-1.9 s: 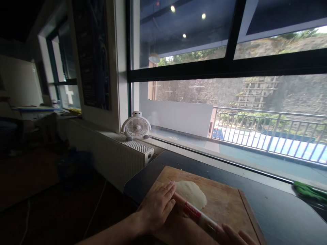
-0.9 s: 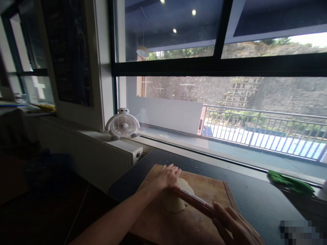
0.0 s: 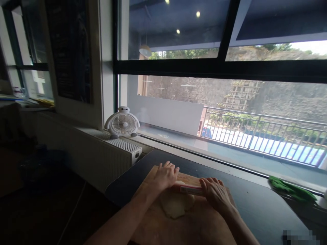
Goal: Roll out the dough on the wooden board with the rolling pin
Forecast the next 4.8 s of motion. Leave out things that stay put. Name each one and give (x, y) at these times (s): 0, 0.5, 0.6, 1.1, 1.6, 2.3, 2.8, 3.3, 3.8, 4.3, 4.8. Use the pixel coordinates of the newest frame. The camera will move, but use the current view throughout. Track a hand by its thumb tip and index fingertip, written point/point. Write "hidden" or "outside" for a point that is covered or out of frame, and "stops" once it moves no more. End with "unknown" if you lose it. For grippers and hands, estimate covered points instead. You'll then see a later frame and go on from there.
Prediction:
wooden rolling pin with red and white label: (188, 189) (187, 208) (187, 202) (189, 219) (187, 193) (184, 189) (192, 209) (184, 192) (189, 198) (192, 199) (182, 191)
left hand: (177, 171)/(177, 171) (173, 192)/(176, 186) (176, 179)/(178, 177) (168, 214)/(171, 193) (174, 173)/(174, 170) (173, 177)/(172, 170) (181, 224)/(186, 207) (178, 196)/(179, 186) (181, 210)/(186, 195) (185, 219)/(191, 200) (171, 189)/(175, 181)
right hand: (203, 180)/(201, 185) (209, 217)/(205, 204) (203, 198)/(198, 194) (193, 231)/(190, 208) (191, 179)/(190, 173) (186, 171)/(186, 168) (200, 202)/(196, 192) (183, 173)/(183, 173) (190, 181)/(188, 182) (192, 183)/(190, 186) (182, 175)/(186, 175)

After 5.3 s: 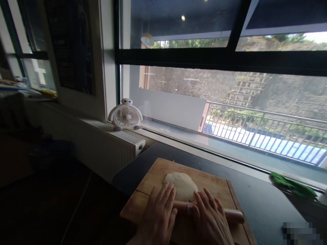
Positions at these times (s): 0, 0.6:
left hand: (174, 210)/(179, 191) (171, 189)/(173, 178)
right hand: (195, 208)/(193, 194) (184, 207)/(183, 192)

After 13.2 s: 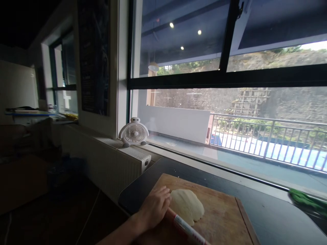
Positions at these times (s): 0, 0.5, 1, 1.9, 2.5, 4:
wooden rolling pin with red and white label: (181, 224) (204, 242) (204, 228) (180, 225) (173, 215) (188, 233)
left hand: (170, 200)/(174, 193) (194, 219)/(193, 209) (184, 214)/(186, 201) (164, 240)/(164, 227) (150, 205)/(153, 211) (172, 212)/(174, 198)

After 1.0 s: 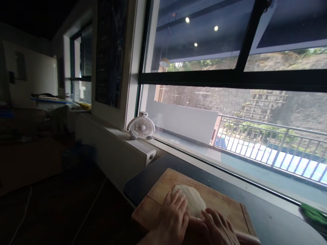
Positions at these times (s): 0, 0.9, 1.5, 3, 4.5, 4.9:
wooden rolling pin with red and white label: (205, 227) (182, 220) (176, 209) (189, 229) (190, 225) (197, 202)
left hand: (187, 210)/(190, 198) (166, 231)/(167, 220) (155, 197)/(156, 203) (175, 207)/(178, 193) (175, 205)/(179, 193) (187, 180)/(187, 180)
right hand: (201, 221)/(198, 210) (190, 194)/(187, 194) (182, 193)/(183, 183) outside/(212, 232) outside/(210, 231) (215, 198)/(214, 193)

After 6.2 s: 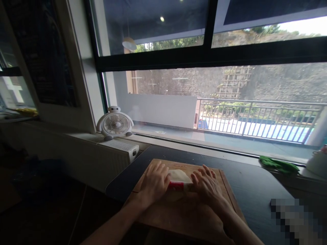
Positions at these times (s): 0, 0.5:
left hand: (170, 176)/(170, 169) (166, 186)/(166, 178)
right hand: (196, 177)/(194, 176) (194, 189)/(193, 186)

